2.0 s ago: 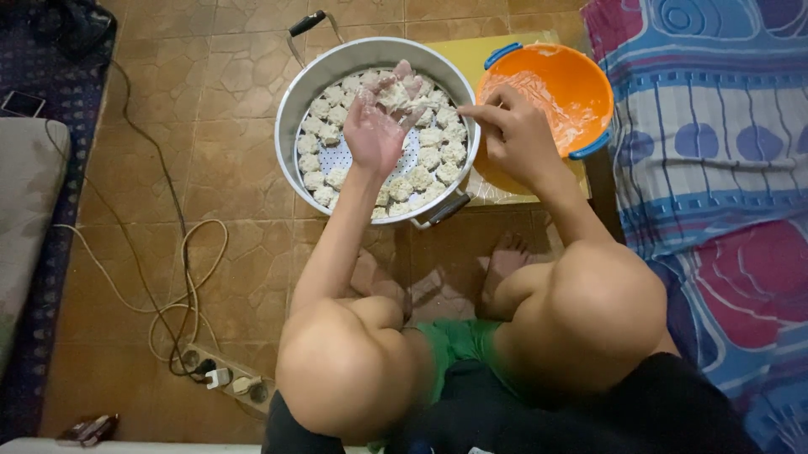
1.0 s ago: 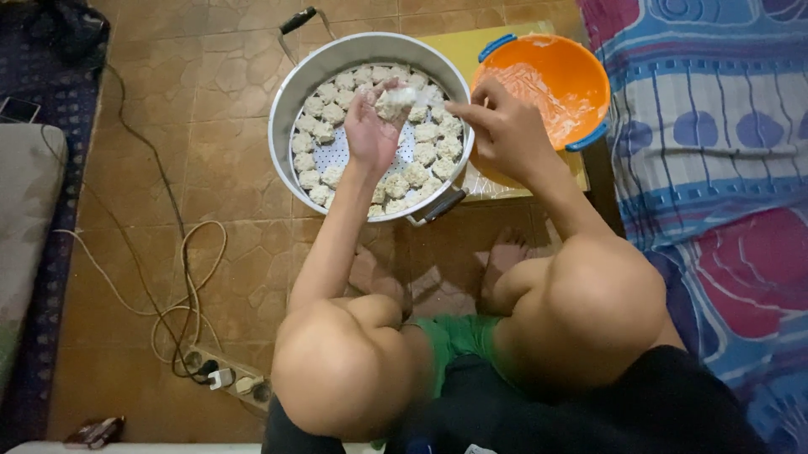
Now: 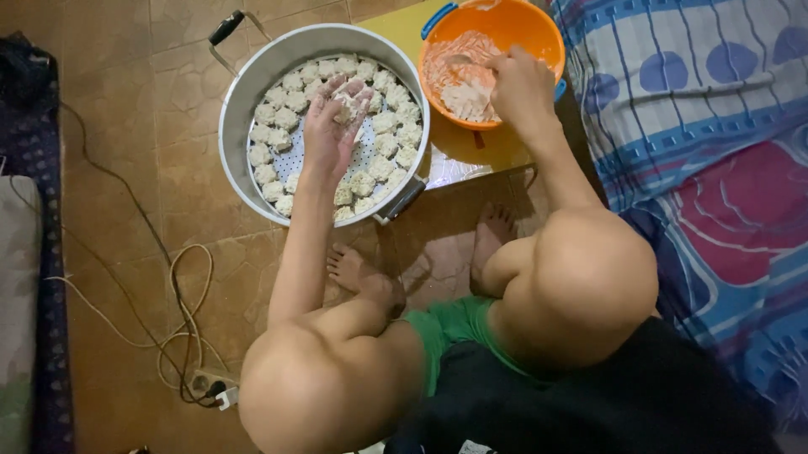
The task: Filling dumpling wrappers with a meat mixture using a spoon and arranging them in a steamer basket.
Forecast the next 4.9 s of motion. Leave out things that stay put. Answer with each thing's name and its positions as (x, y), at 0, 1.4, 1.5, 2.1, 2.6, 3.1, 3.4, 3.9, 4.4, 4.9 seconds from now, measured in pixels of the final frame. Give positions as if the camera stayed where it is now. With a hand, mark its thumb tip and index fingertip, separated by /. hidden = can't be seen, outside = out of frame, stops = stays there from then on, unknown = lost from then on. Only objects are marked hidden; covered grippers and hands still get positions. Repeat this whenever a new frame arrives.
metal spoon: (472, 63) (490, 54) (470, 66) (481, 88) (463, 79) (480, 95) (473, 96) (409, 74) (391, 105) (391, 102)
left hand: (339, 105)/(342, 77) (348, 103)/(349, 77) (348, 102)/(349, 78) (343, 96)/(348, 75) (333, 100)/(333, 76) (315, 92)/(345, 90) (328, 100)/(348, 77) (324, 96)/(356, 72) (342, 101)/(347, 72) (329, 104)/(336, 70)
right hand: (501, 74)/(490, 64) (509, 70)/(505, 61) (497, 75)/(487, 69) (519, 83)/(505, 77) (493, 82)/(492, 74) (515, 89)/(504, 88) (506, 93)/(499, 87) (454, 85)/(442, 80) (432, 113)/(412, 107) (437, 110)/(414, 105)

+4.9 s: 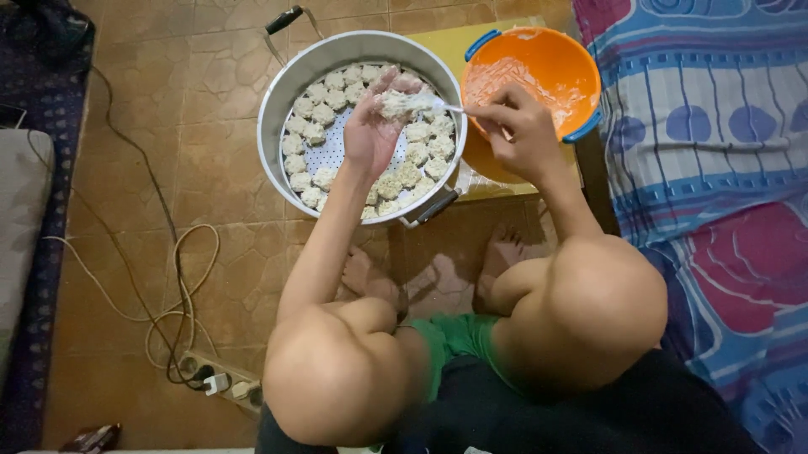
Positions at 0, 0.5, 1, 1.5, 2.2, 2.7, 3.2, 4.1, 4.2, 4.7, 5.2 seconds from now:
metal spoon: (444, 107) (444, 107) (444, 90) (433, 104) (452, 92) (439, 102) (434, 101) (479, 72) (521, 47) (527, 77) (522, 90)
meat-filled dumpling: (394, 105) (393, 93) (386, 101) (387, 99) (388, 95) (385, 88) (393, 94) (391, 100) (393, 102) (418, 104) (436, 109)
left hand: (380, 101)/(392, 71) (377, 98)/(377, 63) (352, 90)/(372, 60) (350, 91)/(377, 65) (356, 92)/(374, 82) (344, 92)/(371, 69) (355, 91)/(388, 70) (377, 93)/(390, 75) (384, 95)/(390, 78) (407, 105)/(415, 82) (425, 103)/(436, 83)
right hand: (486, 122)/(466, 113) (487, 121)/(464, 111) (480, 108)/(464, 98) (465, 122)/(451, 114) (488, 111)/(472, 105) (479, 119)/(460, 110) (464, 119)/(447, 111) (514, 92)/(500, 83) (556, 73)/(543, 55) (551, 87)/(544, 81) (561, 97)/(545, 91)

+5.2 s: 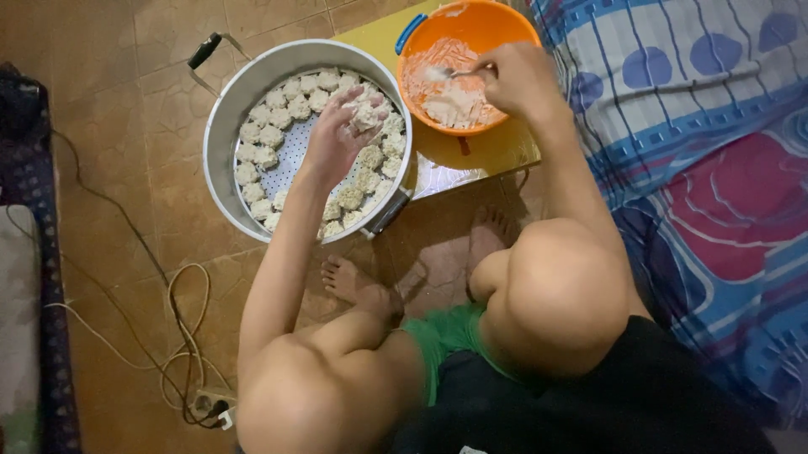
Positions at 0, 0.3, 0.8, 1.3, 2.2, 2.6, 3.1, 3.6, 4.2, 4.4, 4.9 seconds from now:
metal spoon: (454, 73) (448, 85) (448, 65) (430, 82) (434, 110) (424, 106) (455, 72) (436, 87) (470, 53) (463, 51) (456, 63)
meat-filled dumpling: (367, 113) (379, 114) (378, 117) (384, 118) (387, 121) (387, 120) (378, 112) stops
left hand: (352, 112)/(363, 87) (370, 109)/(379, 83) (373, 114)/(381, 86) (373, 116)/(381, 84) (378, 112)/(380, 82) (377, 112)/(378, 83) (357, 101)/(369, 75) (355, 100)/(369, 77) (356, 101)/(368, 78) stops
right hand: (494, 72)/(478, 69) (476, 88)/(470, 84) (472, 73)/(471, 71) (462, 89)/(449, 85) (451, 117)/(442, 124) (446, 119)/(437, 118) (486, 91)/(472, 77) (469, 93)/(458, 86) (499, 61)/(485, 54) (494, 67)/(478, 49) (490, 66)/(477, 63)

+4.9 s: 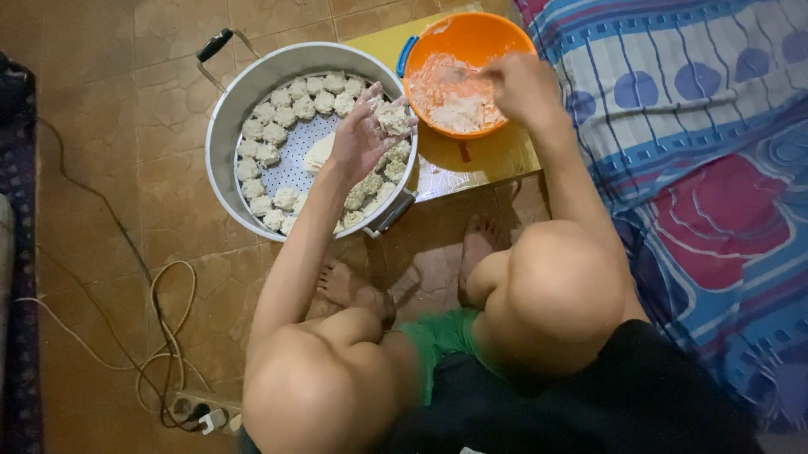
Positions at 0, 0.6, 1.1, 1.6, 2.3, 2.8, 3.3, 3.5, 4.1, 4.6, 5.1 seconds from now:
metal spoon: (467, 74) (472, 74) (476, 91) (466, 77) (397, 104) (405, 98) (405, 95) (404, 97) (406, 97) (400, 102) (396, 100)
meat-filled dumpling: (393, 119) (394, 119) (393, 120) (385, 113) (360, 96) (358, 91) (357, 93) (353, 94) (353, 93) (346, 88) (349, 85)
left hand: (372, 109)/(381, 81) (373, 109)/(382, 81) (370, 108)/(380, 83) (365, 101)/(372, 77) (348, 97)/(354, 66) (353, 98)/(351, 69) (349, 98)/(350, 69) (344, 97)/(347, 69) (343, 98)/(350, 68) (338, 94)/(336, 66) (343, 99)/(332, 68)
right hand: (500, 80)/(487, 76) (512, 79)/(492, 71) (504, 82)/(498, 75) (502, 79)/(491, 73) (437, 117)/(417, 112) (453, 114)/(431, 106) (449, 111)/(429, 103) (451, 112)/(433, 105) (451, 110)/(431, 105) (442, 114)/(421, 110) (439, 115)/(418, 108)

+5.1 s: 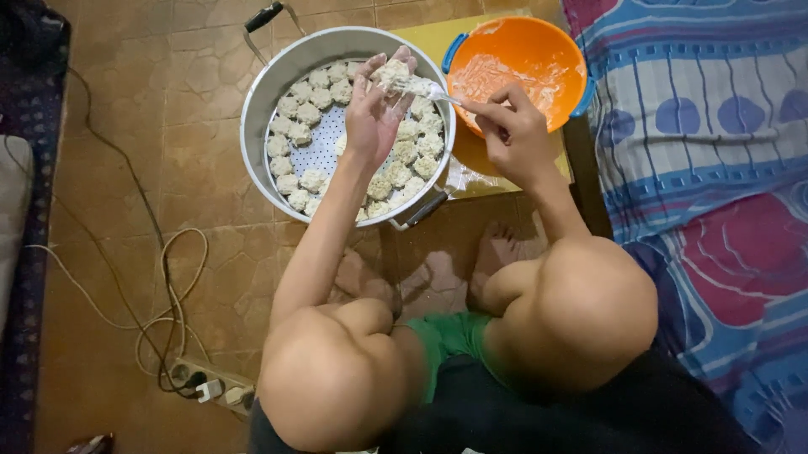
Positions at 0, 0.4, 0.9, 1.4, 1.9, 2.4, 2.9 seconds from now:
left hand: (385, 89)/(379, 57) (382, 90)/(379, 51) (385, 92)/(389, 58) (373, 84)/(380, 58) (381, 98)/(380, 56) (370, 83)/(365, 49) (336, 75)/(377, 53)

